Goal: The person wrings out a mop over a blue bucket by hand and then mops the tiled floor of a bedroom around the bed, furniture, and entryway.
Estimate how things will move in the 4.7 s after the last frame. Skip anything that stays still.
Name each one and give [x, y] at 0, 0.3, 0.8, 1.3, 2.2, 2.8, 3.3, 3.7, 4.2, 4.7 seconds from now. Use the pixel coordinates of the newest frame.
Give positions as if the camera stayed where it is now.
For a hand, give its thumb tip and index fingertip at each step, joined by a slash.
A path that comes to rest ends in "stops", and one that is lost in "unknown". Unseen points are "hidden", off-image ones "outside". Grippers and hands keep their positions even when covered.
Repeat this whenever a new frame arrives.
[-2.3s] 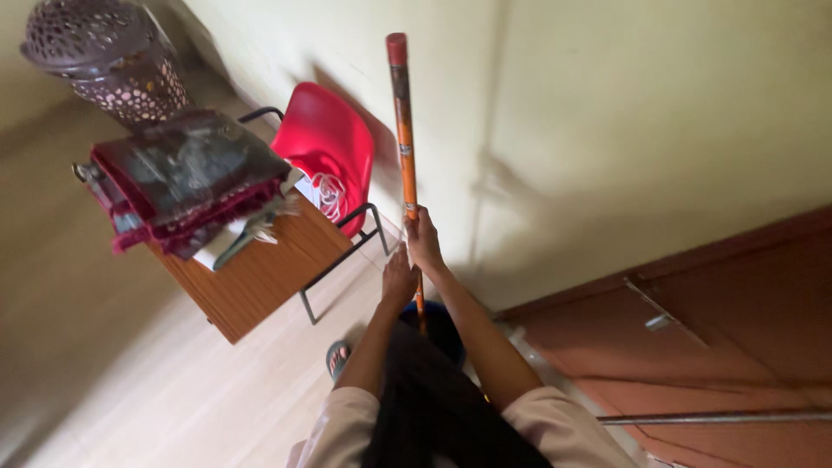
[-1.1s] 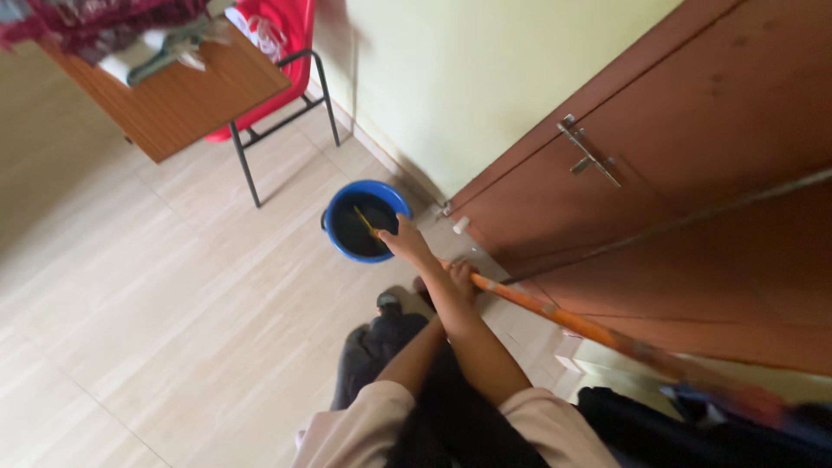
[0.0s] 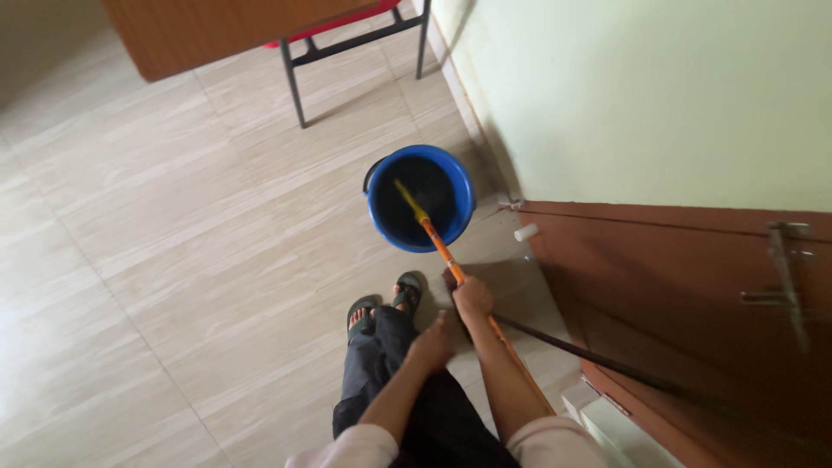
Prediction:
string mop with orange handle and yellow clamp: [432, 234] [442, 245] [448, 250] [451, 250] [473, 273] [473, 284] [456, 297] [448, 302] stops
left hand: [459, 349]/[449, 316] [466, 284]/[461, 288] [486, 309]/[485, 303] [458, 323]/[469, 329] [390, 214]/[434, 203] [409, 224]/[444, 213] [408, 231]/[438, 220] [407, 238]/[432, 225] [400, 238]/[423, 227] [392, 226]/[416, 218]
right hand: [459, 282]/[463, 286] [471, 315]/[475, 318] [453, 242]/[464, 250] [450, 254]/[446, 263] [487, 292]/[473, 293] [487, 308]/[476, 310] [485, 227]/[462, 231] [446, 203]/[422, 201] [427, 192]/[406, 189] [428, 195]/[410, 189]

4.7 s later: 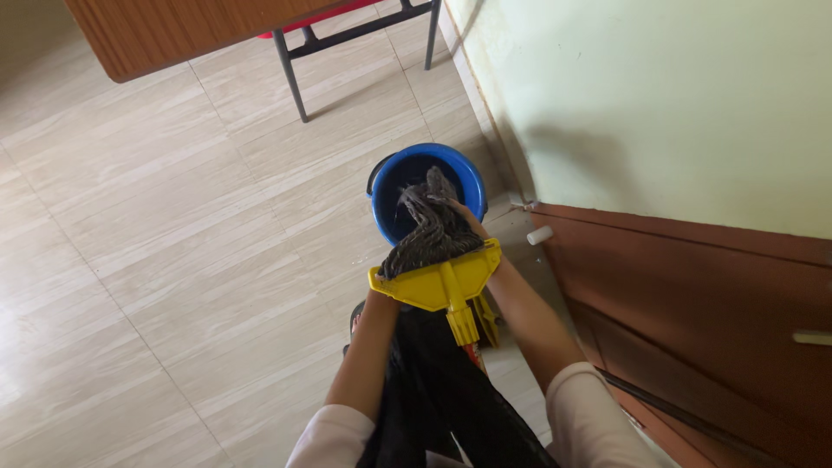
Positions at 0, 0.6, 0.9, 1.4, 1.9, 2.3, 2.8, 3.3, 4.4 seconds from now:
string mop with orange handle and yellow clamp: [460, 320] [454, 315] [465, 319] [468, 328] [476, 336] [466, 333] [456, 324] stops
left hand: [404, 234]/[429, 225] [408, 225]/[431, 216] [435, 244]/[445, 224] [430, 253]/[443, 234] [439, 254]/[451, 235] [433, 257]/[449, 240] [448, 244]/[443, 245] [445, 248]/[425, 239] [436, 242]/[451, 224]
right hand: [443, 202]/[423, 197] [456, 204]/[439, 202] [450, 208]/[442, 185] [464, 187]/[433, 199] [486, 219]/[448, 202] [504, 212]/[469, 177] [466, 176]/[452, 180] [441, 192]/[452, 186] [498, 174]/[436, 170]

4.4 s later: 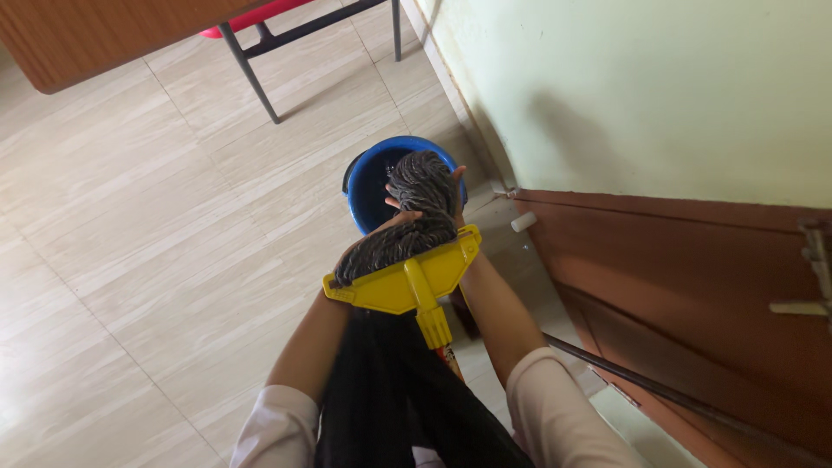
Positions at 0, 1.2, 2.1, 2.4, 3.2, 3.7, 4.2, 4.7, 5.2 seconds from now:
left hand: [406, 237]/[421, 218] [421, 231]/[417, 238] [418, 246]/[432, 231] [431, 226]/[437, 245] [429, 237]/[386, 215] [422, 229]/[419, 241] [428, 215]/[440, 230] [423, 215]/[438, 231] [423, 233]/[402, 211]
right hand: [468, 164]/[405, 164] [410, 174]/[426, 161] [485, 154]/[424, 163] [437, 159]/[425, 153] [405, 180]/[411, 170] [460, 169]/[448, 144] [485, 161]/[426, 148] [490, 174]/[462, 130] [425, 183]/[439, 161]

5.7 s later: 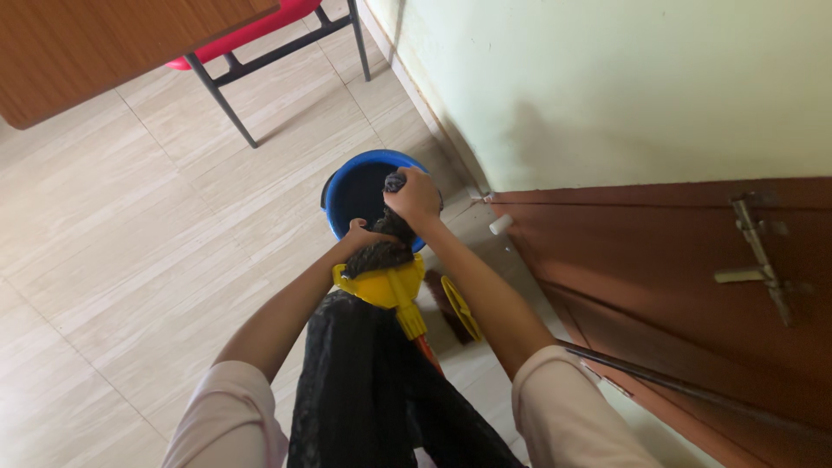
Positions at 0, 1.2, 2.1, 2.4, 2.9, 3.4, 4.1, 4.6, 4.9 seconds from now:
string mop with orange handle and yellow clamp: [411, 320] [363, 306] [77, 362] outside [43, 420] [5, 442] [39, 436] [56, 446] outside
left hand: [394, 240]/[369, 225] [318, 252]/[333, 242] [93, 394]/[106, 373] [76, 438]/[80, 416] [78, 461]/[64, 452] outside/[69, 458] outside outside outside
right hand: [386, 191]/[397, 180] [370, 320]/[363, 320] [93, 381]/[100, 372] [15, 414]/[18, 403] [76, 423]/[79, 400] [35, 434]/[42, 412] [81, 408]/[84, 399] [58, 425]/[51, 412] outside/[79, 466]

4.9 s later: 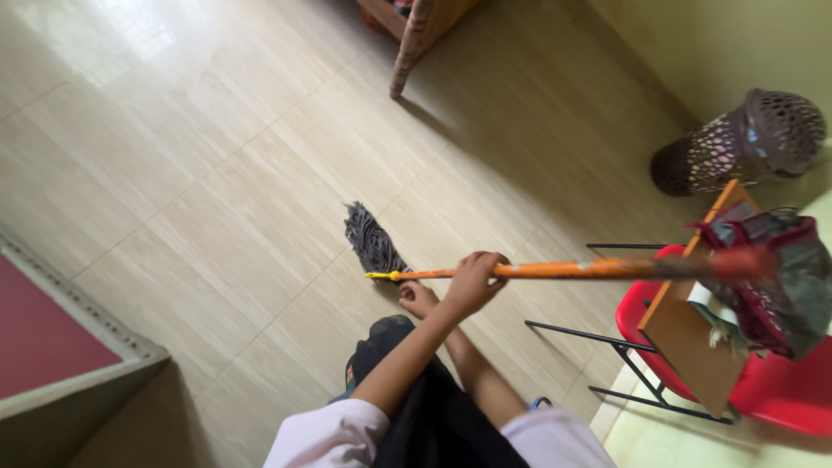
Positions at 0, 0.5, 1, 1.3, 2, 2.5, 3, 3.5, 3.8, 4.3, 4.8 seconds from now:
string mop with orange handle and yellow clamp: [416, 276] [432, 264] [437, 220] [434, 202] [373, 63] outside outside outside outside outside outside
left hand: [507, 281]/[508, 266] [495, 287]/[492, 243] [443, 227]/[431, 203] [434, 203]/[420, 183] [393, 76]/[387, 68] outside outside outside outside outside outside
right hand: [404, 303]/[401, 291] [474, 249]/[472, 239] [449, 183]/[452, 190] [449, 165]/[456, 178] [364, 9]/[373, 35] outside outside outside outside outside outside

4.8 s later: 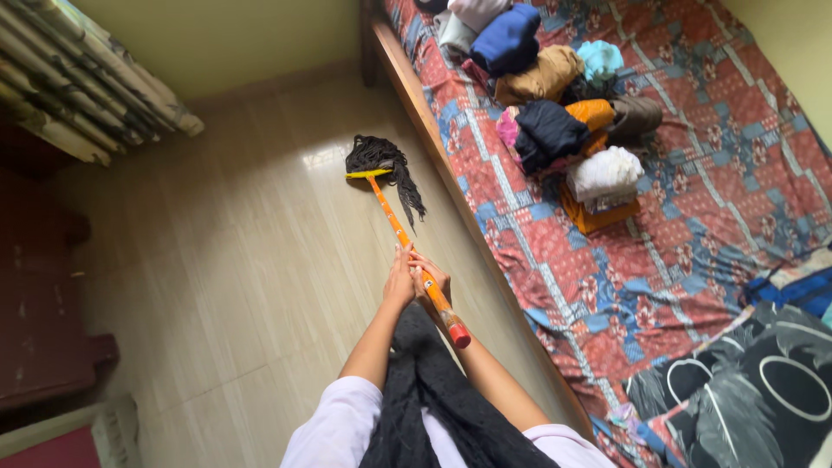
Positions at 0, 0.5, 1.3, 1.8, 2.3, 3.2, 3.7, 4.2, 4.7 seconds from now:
string mop with orange handle and yellow clamp: [386, 208] [387, 154] [381, 187] [377, 252] [371, 219] [363, 192] [329, 304] [335, 376] [322, 385]
left hand: [419, 268]/[409, 242] [410, 237]/[397, 205] [396, 250]/[386, 214] [415, 295]/[407, 278] [409, 271]/[394, 246] [387, 267]/[364, 241] [375, 337]/[367, 317] [381, 403]/[373, 384] [372, 408]/[367, 390]
right hand: [417, 266]/[411, 262] [409, 209]/[403, 202] [395, 238]/[396, 229] [422, 324]/[411, 317] [419, 284]/[406, 281] [390, 230]/[383, 227] [368, 370]/[361, 372] [376, 463]/[365, 454] [374, 457]/[364, 462]

